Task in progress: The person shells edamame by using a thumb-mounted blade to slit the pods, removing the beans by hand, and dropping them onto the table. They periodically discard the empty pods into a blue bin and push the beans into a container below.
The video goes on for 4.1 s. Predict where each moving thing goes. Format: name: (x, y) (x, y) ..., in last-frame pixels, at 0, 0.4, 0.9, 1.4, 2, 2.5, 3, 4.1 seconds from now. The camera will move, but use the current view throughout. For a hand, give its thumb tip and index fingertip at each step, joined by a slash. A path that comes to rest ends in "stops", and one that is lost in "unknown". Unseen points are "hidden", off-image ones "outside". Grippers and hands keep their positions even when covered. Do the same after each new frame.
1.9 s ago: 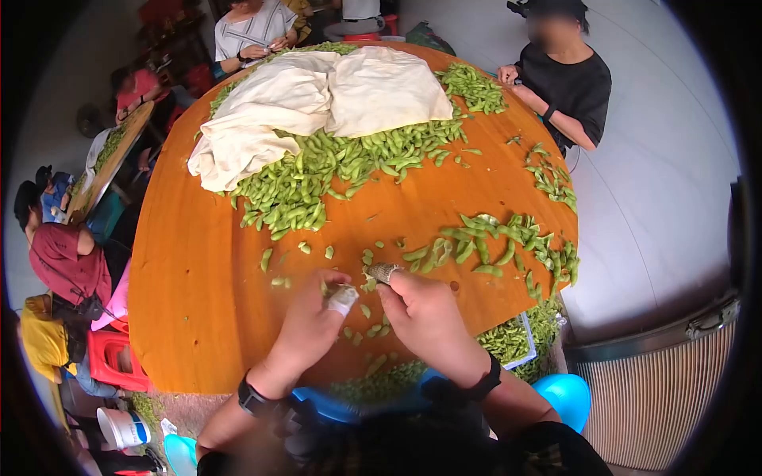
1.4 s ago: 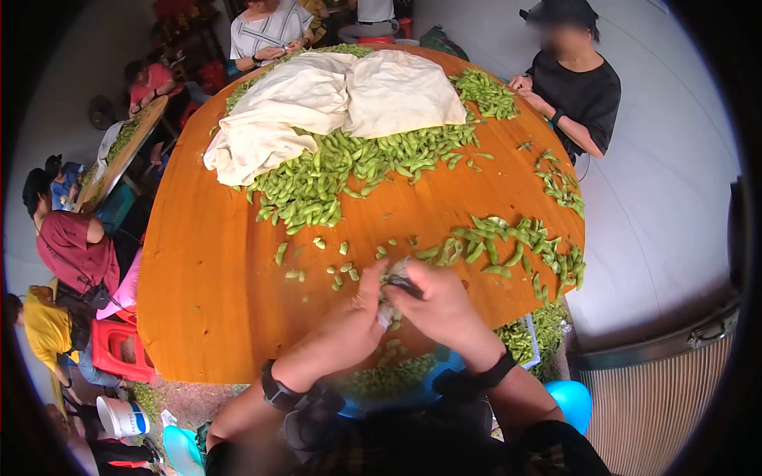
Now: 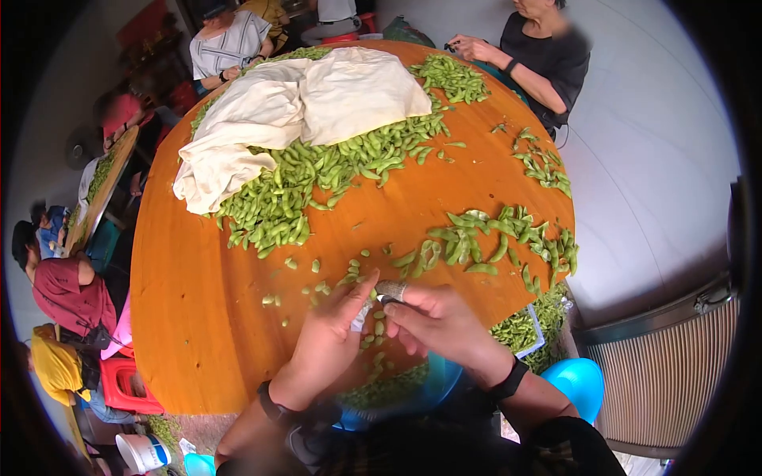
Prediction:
small blade tool with teal handle: (391, 300) (393, 300) (394, 294) (381, 301) (371, 298) (387, 294) (394, 296) (436, 292)
green edamame pod: (373, 295) (378, 295) (374, 292) (361, 295) (358, 293) (367, 293) (367, 290) (389, 296)
left hand: (357, 314)/(379, 275) (361, 309)/(380, 273) (364, 294)/(371, 288) (358, 296)/(365, 281) (354, 309)/(360, 268) (355, 312)/(364, 275) (364, 305)/(371, 277) (370, 321)/(368, 311)
right hand: (388, 309)/(378, 311) (386, 305)/(376, 305) (391, 299)/(379, 302) (378, 310)/(376, 306) (371, 312)/(373, 311) (379, 298)/(376, 304) (380, 300)/(369, 295) (421, 302)/(417, 294)

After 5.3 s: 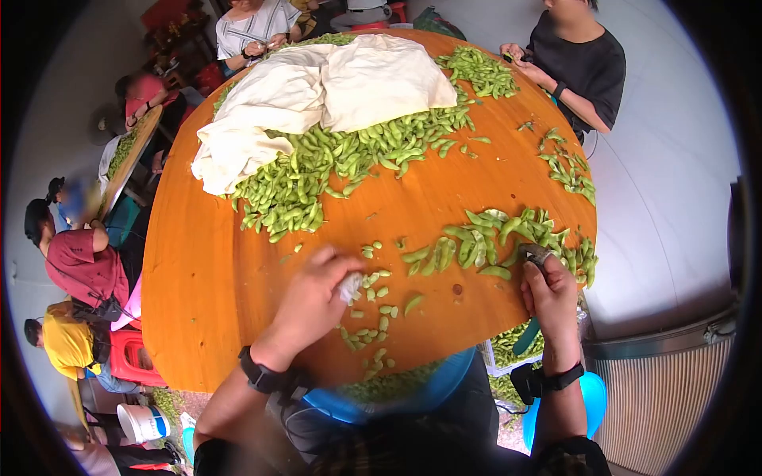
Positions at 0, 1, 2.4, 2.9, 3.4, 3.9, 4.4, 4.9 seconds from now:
small blade tool with teal handle: (531, 297) (456, 273) (465, 272) (446, 296) (402, 345) (459, 372) (460, 380) (429, 387)
pile of shelled edamame beans: (369, 307) (362, 321) (395, 354) (390, 342) (393, 363) (394, 382) hidden hidden
left hand: (351, 283)/(361, 266) (271, 276)/(280, 261) (388, 358)/(420, 336) (376, 388)/(382, 369) (391, 378)/(392, 331) (367, 419)/(383, 407) (358, 438)/(369, 428) (368, 380)/(358, 351)
right hand: (528, 266)/(525, 266) (459, 284)/(467, 273) (466, 280)/(473, 270) (444, 307)/(449, 296) (409, 352)/(419, 349) (454, 389)/(460, 382) (445, 383)/(454, 373) (424, 395)/(422, 383)

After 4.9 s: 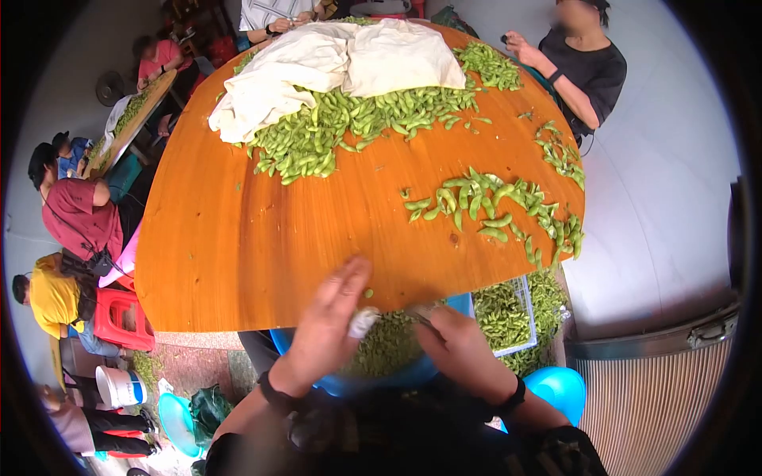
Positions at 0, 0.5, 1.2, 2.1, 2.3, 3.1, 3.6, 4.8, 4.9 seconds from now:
small blade tool with teal handle: (425, 324) (447, 307) (429, 258) (426, 265) (425, 263) (400, 220) (393, 229) (418, 274) (419, 276)
green edamame pod: hidden hidden (392, 209) (396, 218) (386, 216) (382, 213) (381, 224) stops
left hand: (368, 306)/(362, 274) (325, 177)/(324, 169) (376, 230)/(398, 201) (378, 237)/(402, 203) (380, 212)/(397, 196) (381, 231)/(392, 192) (376, 236)/(391, 203) (379, 235)/(392, 210) (380, 233)/(396, 210)
right hand: (420, 331)/(419, 319) (440, 292)/(423, 274) (410, 224)/(399, 225) (407, 226)/(398, 226) (405, 222)/(395, 222) (398, 227)/(387, 228) (391, 236)/(384, 236) (400, 229)/(389, 225) (400, 228)/(391, 227)

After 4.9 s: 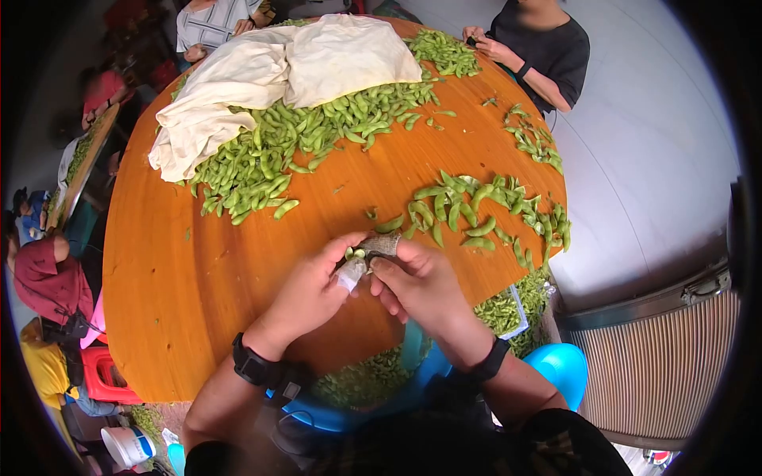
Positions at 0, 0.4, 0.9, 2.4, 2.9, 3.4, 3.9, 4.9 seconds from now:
small blade tool with teal handle: (407, 314) (402, 316) (407, 330) (426, 296) (420, 307) (412, 309) (417, 307) (428, 309)
green edamame pod: (355, 253) (357, 273) (359, 288) hidden hidden hidden hidden hidden
green edamame pod: (286, 208) (286, 208) (286, 208) (368, 237) (370, 249) (370, 249) (367, 251) (387, 252)
left hand: (354, 270)/(367, 240) (351, 266)/(368, 252) (358, 286)/(372, 271) (361, 250)/(367, 220) (359, 273)/(374, 230) (350, 267)/(372, 236) (351, 257)/(368, 239) (351, 281)/(361, 255)
right hand: (376, 263)/(366, 264) (373, 280)/(361, 275) (381, 288)/(370, 293) (396, 256)/(381, 254) (387, 265)/(380, 280) (383, 260)/(376, 267) (384, 262)/(374, 267) (406, 258)/(393, 250)

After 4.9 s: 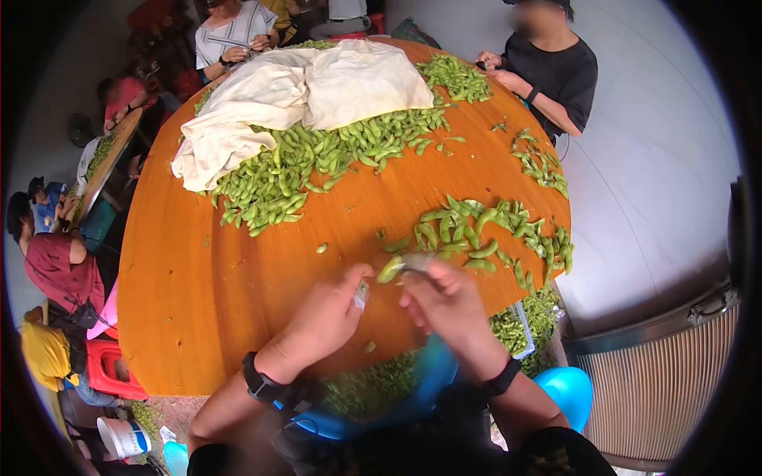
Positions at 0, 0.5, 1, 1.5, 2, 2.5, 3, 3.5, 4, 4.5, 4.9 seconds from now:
small blade tool with teal handle: (426, 324) (496, 289) (423, 315) (415, 326) (408, 323) (415, 319) (398, 289) (419, 315) (402, 308) (408, 312) (427, 304)
green edamame pod: hidden hidden (373, 257) (377, 272) (377, 266) (372, 271) (370, 266) (373, 270) (367, 275) (372, 274) (391, 270)
left hand: (357, 295)/(367, 271) (287, 206)/(293, 194) (359, 273)/(376, 242) (360, 291)/(379, 248) (356, 284)/(380, 254) (360, 276)/(387, 255) (357, 285)/(370, 239) (357, 291)/(380, 256) (354, 277)/(368, 274) (362, 279)/(372, 277) (345, 317)/(357, 307)
right hand: (407, 275)/(396, 268) (488, 253)/(477, 246) (395, 279)/(379, 270) (388, 291)/(382, 298) (386, 273)/(383, 284) (388, 277)/(379, 281) (380, 283)/(381, 286) (391, 276)/(379, 275) (386, 283)/(376, 283) (388, 278)/(377, 277) (409, 272)/(399, 272)

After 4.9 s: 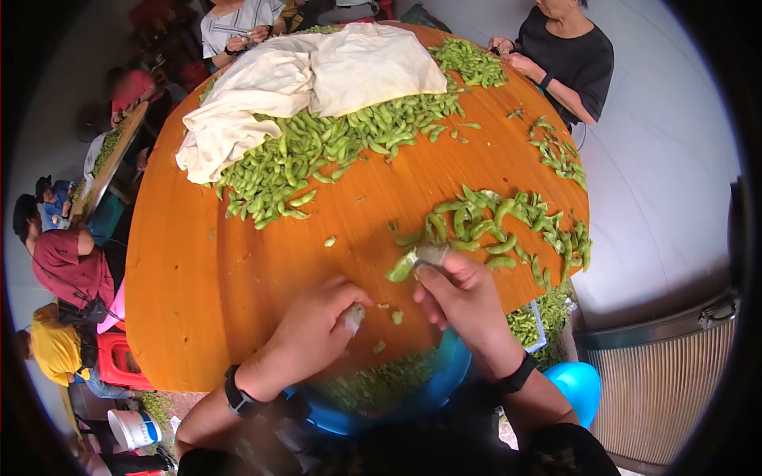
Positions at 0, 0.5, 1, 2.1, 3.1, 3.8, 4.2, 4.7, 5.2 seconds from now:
small blade tool with teal handle: (441, 303) (508, 290) (446, 293) (429, 317) (423, 304) (467, 298) (511, 293) (511, 294) (456, 303)
green edamame pod: hidden hidden (371, 231) (389, 261) (383, 266) (432, 260) hidden hidden hidden
green edamame pod: hidden hidden hidden hidden hidden hidden hidden (300, 237) (350, 259)
left hand: (353, 316)/(366, 306) (294, 218)/(301, 207) (358, 252)/(371, 225) (380, 278)/(395, 249) (373, 267)/(389, 252) (363, 313)/(382, 298) (277, 226)/(283, 214) (296, 238)/(285, 228) (333, 265)/(342, 242)
right hand: (422, 269)/(411, 269) (490, 251)/(486, 258) (428, 260)/(413, 253) (404, 281)/(391, 283) (405, 279)/(394, 280) (454, 274)/(445, 266) (503, 255)/(496, 263) (506, 256)/(496, 257) (448, 279)/(432, 264)

